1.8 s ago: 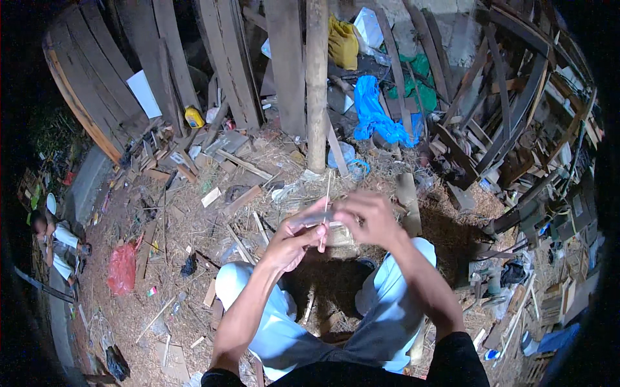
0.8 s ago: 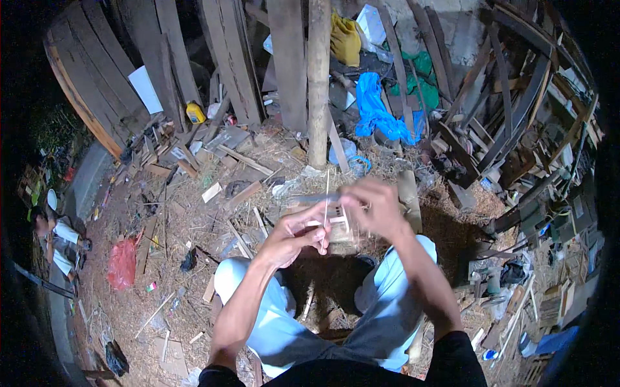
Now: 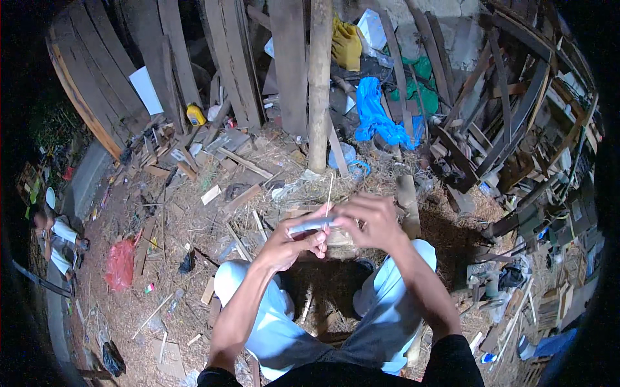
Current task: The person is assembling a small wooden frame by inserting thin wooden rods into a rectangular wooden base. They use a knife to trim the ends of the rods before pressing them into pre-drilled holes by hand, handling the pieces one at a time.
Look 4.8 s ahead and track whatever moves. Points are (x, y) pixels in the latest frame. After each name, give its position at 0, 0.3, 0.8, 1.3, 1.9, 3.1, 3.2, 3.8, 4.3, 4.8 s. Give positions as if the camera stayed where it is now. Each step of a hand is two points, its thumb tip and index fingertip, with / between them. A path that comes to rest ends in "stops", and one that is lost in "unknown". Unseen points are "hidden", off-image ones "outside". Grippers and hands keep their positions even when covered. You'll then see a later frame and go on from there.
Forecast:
knife with dark handle: (325, 223) (332, 205) (351, 171) (375, 161) (370, 164) (394, 111) (394, 115) (379, 142) (375, 145) (364, 159)
thin wooden rod: (328, 203) (331, 205) (337, 200) (366, 193) (363, 191) (352, 138) (353, 139) (350, 145) (347, 148) (347, 151)
small wooden frame with rods: (338, 235) (338, 235) (338, 235) (333, 224) (329, 229) (315, 157) (308, 146) (307, 126) (300, 127) (298, 130)
left hand: (325, 239)/(329, 207) (325, 243)/(332, 211) (331, 216)/(333, 210) (335, 227)/(334, 206) (327, 241)/(327, 224) (318, 172)/(317, 169) (319, 172)/(318, 171) (320, 174)/(317, 172) (322, 179)/(320, 174) (324, 177)/(319, 177)
right hand: (345, 209)/(346, 201) (352, 199)/(352, 195) (343, 185)/(345, 192) (373, 173)/(378, 177) (367, 174)/(369, 174) (374, 118)/(366, 130) (377, 118)/(368, 131) (342, 151)/(344, 147) (340, 149)/(344, 146) (340, 156)/(344, 150)

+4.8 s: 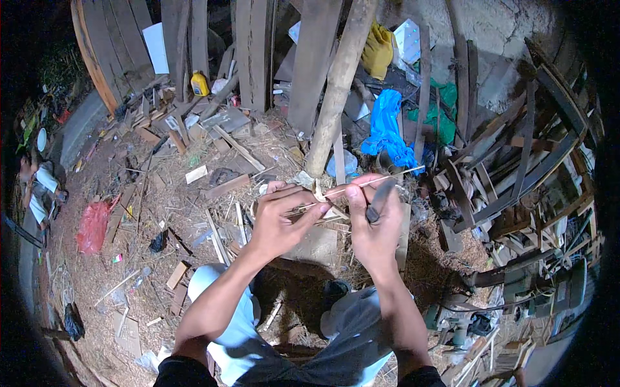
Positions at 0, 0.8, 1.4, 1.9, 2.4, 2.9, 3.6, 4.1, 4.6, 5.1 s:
knife with dark handle: (379, 201) (381, 175) (335, 203) (356, 205) (369, 201) (370, 199) (381, 188) (354, 184) (359, 194) (363, 195)
thin wooden rod: (360, 186) (334, 167) (247, 134) (255, 131) (270, 147) (269, 155) (276, 151) (314, 167) (309, 177) (313, 178)
small wooden frame with rods: (325, 206) (317, 207) (291, 172) (308, 167) (319, 168) (319, 168) (306, 190) (322, 214) (326, 224) (325, 227)
left hand: (325, 207)/(319, 204) (319, 194)/(315, 203) (255, 151)/(268, 146) (266, 158)/(271, 156) (290, 174)/(294, 175) (278, 170)/(283, 166) (283, 172)/(288, 175) (308, 188)/(312, 193) stops
right hand: (351, 190)/(357, 184) (357, 184)/(358, 179) (312, 213)/(314, 210) (326, 210)/(325, 211) (341, 206)/(346, 206) (336, 214)/(345, 199) (364, 193)/(366, 190) (328, 198)/(362, 170) (329, 203)/(354, 176) (333, 201)/(352, 184)

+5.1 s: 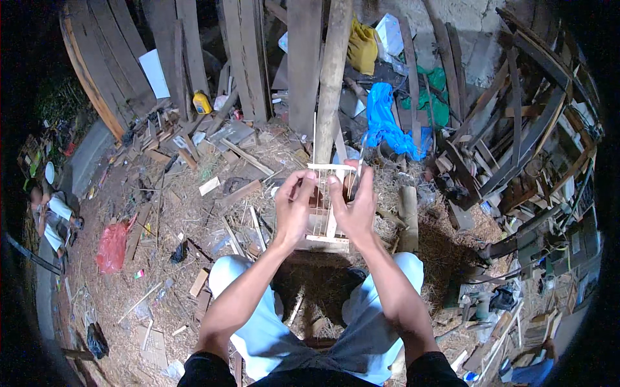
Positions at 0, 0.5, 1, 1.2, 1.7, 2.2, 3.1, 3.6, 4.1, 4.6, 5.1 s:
knife with dark handle: (359, 170) (366, 175) (377, 164) (380, 160) (371, 165) (379, 164) (396, 166) (389, 174) (384, 175) (382, 170) (390, 160)
thin wooden rod: (314, 163) (315, 165) (350, 151) (349, 153) (336, 146) (346, 146) (356, 154) (350, 160) (345, 160) stops
small wooden frame with rods: (330, 204) (316, 203) (331, 180) (328, 177) (321, 173) (334, 176) (346, 181) (343, 184) (336, 185) (332, 185) (338, 188)
left hand: (311, 176)/(316, 179) (312, 172)/(312, 179) (291, 167)/(290, 164) (301, 167)/(306, 172) (292, 169)/(298, 169) (302, 182)/(310, 178) (312, 186)/(315, 172) (303, 185)/(306, 171) (297, 185)/(299, 171) (299, 190)/(300, 167) (299, 192)/(300, 168)
right hand: (334, 179)/(349, 162) (347, 174)/(350, 169) (358, 167)/(357, 167) (363, 166)/(358, 167) (357, 169)/(352, 167) (366, 160)/(364, 156) (382, 164)/(377, 168) (374, 168)/(370, 171) (367, 172)/(363, 176) (363, 168)/(358, 171) (365, 168)/(362, 167)

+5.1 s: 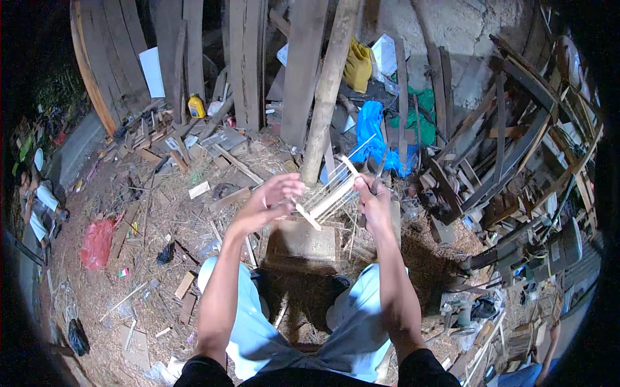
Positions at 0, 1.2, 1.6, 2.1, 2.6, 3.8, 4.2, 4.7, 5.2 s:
knife with dark handle: (379, 174) (324, 188) (318, 186) (320, 179) (331, 169) (329, 177) (331, 172) (333, 168) (338, 161)
thin wooden rod: (336, 169) (270, 178) (269, 180) (275, 180) (278, 181) (280, 181) (311, 195) (312, 193) (322, 184)
small wooden frame with rods: (329, 197) (295, 193) (291, 192) (299, 193) (299, 192) (300, 195) (312, 217) (309, 213) (313, 220)
left hand: (295, 198)/(297, 177) (282, 176)/(287, 181) (280, 177)/(286, 185) (284, 181)/(293, 185) (284, 178)/(292, 185) (287, 179)/(294, 186) (307, 193)/(308, 199) (312, 192)/(310, 188) (324, 196)/(320, 195)
right hand: (355, 180)/(352, 179) (340, 198)/(325, 192) (329, 204)/(330, 203) (331, 195)/(326, 205) (327, 196)/(323, 192) (322, 192)/(324, 194) (319, 193)/(320, 189) (321, 190)/(321, 188) (326, 180)/(323, 180)

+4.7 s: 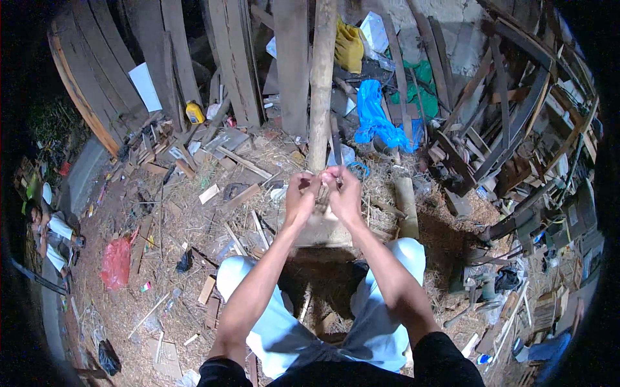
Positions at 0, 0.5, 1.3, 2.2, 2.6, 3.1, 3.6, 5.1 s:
knife with dark handle: (337, 152) (342, 144) (345, 133) (376, 139) (367, 141) (348, 135) (360, 143) (327, 180)
thin wooden rod: (320, 180) (328, 170) (333, 178) (358, 169) (358, 162) (338, 170) (315, 161) (339, 171)
small wooden frame with rods: (321, 201) (325, 208) (329, 210) (320, 215) (310, 226) (320, 228) stops
left hand: (320, 179)/(317, 175) (332, 182)/(328, 181) (330, 172)/(327, 172) (304, 193)/(305, 196) (295, 210)/(291, 210) (334, 187)/(332, 184) (316, 182)/(316, 180) (325, 195)/(325, 193)
right hand: (328, 176)/(328, 174) (332, 165)/(330, 166) (334, 152)/(332, 155) (367, 151)/(365, 150) (359, 148)/(354, 151) (341, 151)/(339, 156) (362, 153)/(356, 148) (335, 183)/(336, 186)

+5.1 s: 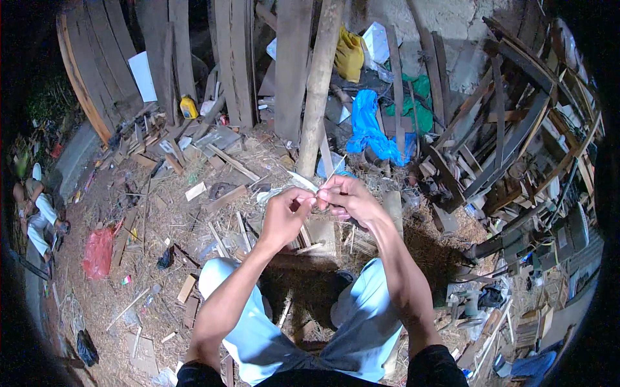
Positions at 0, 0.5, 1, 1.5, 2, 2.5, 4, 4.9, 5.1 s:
knife with dark handle: (315, 189) (377, 168) (318, 178) (353, 178) (327, 177) (395, 156) (316, 191) (314, 189) (309, 196)
right hand: (323, 192)/(323, 195) (374, 161)/(372, 160) (324, 181)/(322, 185) (349, 168)/(349, 177) (333, 178)/(328, 177) (386, 155)/(381, 156) (323, 191)/(320, 197) (324, 193)/(320, 194) (318, 199)/(315, 198)

